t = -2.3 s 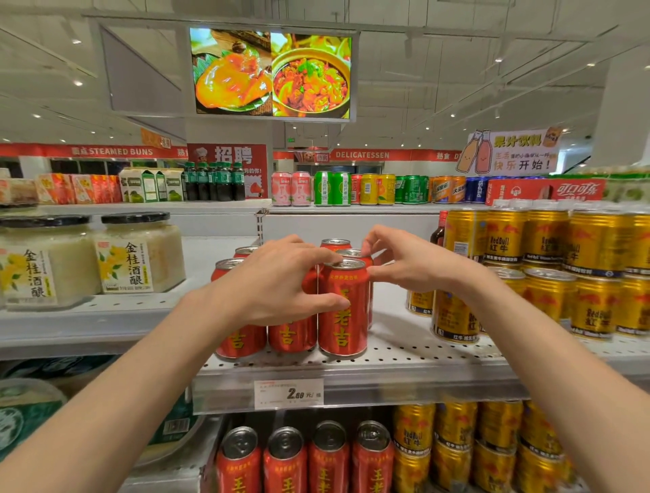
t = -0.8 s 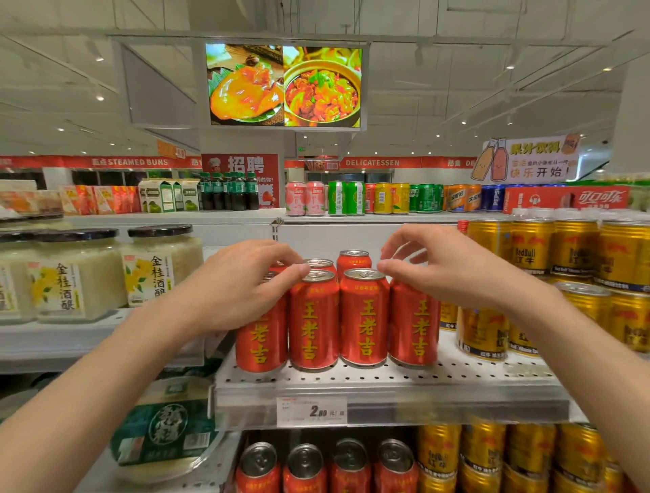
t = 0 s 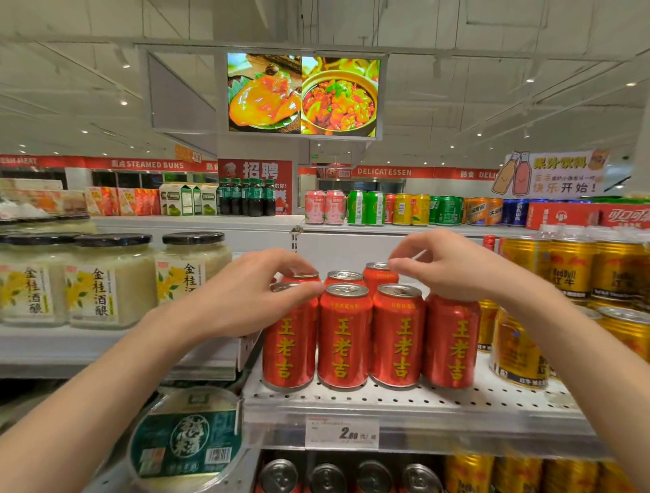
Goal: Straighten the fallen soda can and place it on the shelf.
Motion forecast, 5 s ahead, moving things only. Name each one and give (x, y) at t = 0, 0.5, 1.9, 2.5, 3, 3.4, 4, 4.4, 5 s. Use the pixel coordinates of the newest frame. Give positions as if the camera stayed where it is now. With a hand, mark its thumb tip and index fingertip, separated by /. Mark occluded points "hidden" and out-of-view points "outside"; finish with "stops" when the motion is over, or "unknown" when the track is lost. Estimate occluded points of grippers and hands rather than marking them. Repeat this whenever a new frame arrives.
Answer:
gold Red Bull can: (573, 345) (573, 345) (573, 345) (573, 345) (573, 345) (573, 345) (573, 345) (581, 343) (587, 346)
left hand: (325, 282)/(321, 269) (347, 277)/(343, 283) (364, 324)/(343, 278) (352, 321)/(340, 285) (365, 443)/(366, 417) outside/(502, 483) (646, 407)/(614, 358) (566, 341)/(494, 278) (555, 352)/(508, 291)
right hand: (385, 261)/(386, 264) (375, 276)/(385, 272) (394, 300)/(405, 291) (418, 325)/(430, 281) (492, 467)/(489, 442) outside/(627, 488) outside (594, 325)/(571, 293) (589, 325)/(564, 304)

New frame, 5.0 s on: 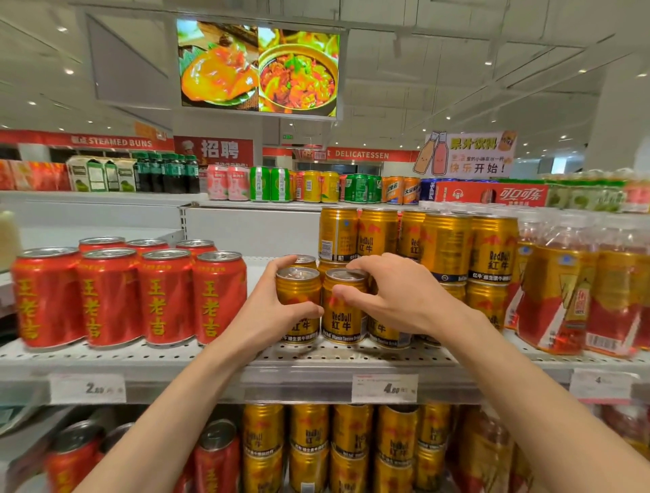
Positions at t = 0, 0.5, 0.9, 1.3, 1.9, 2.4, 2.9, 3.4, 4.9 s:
gold Red Bull can: (390, 327) (390, 327) (390, 310) stops
left hand: (320, 311)/(299, 257) (323, 306)/(307, 254) (329, 312)/(315, 256) (358, 314)/(348, 277) (357, 314)/(330, 261) (361, 320)/(318, 257) (360, 320)/(319, 257) (323, 374)/(307, 325) (626, 401)/(614, 373)
right hand: (332, 284)/(343, 267) (335, 290)/(339, 272) (365, 280)/(373, 263) (380, 298)/(385, 275) (413, 303)/(415, 279) (444, 302)/(511, 259) (443, 307)/(512, 258) (468, 396)/(478, 355) outside

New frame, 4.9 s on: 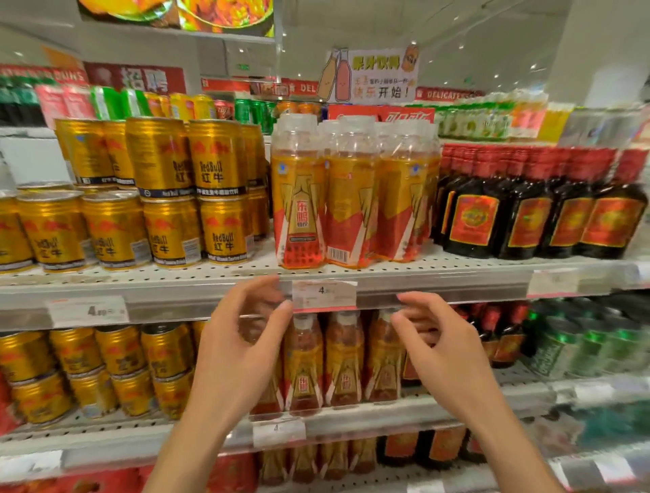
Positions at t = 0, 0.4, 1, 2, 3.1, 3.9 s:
amber energy drink bottle: (403, 193) (403, 188) (410, 179) (410, 179) (405, 190) (398, 192)
left hand: (288, 303)/(284, 278) (321, 222)/(266, 157) (324, 221)/(267, 145) (322, 225)/(267, 149) (329, 224)/(265, 149) (329, 221)/(271, 161)
right hand: (396, 318)/(396, 299) (363, 213)/(379, 180) (341, 162)/(377, 100) (330, 195)/(367, 115) (397, 219)/(416, 190) (386, 225)/(420, 194)

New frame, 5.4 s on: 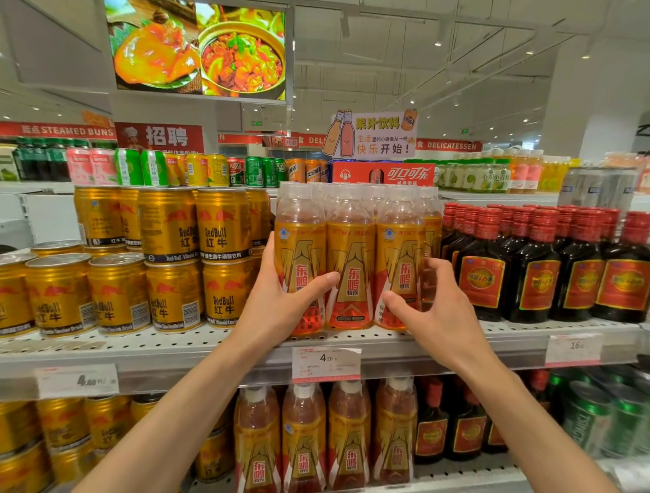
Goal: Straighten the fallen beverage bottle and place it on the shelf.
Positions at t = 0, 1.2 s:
left hand: (336, 275)/(286, 226) (330, 293)/(261, 233)

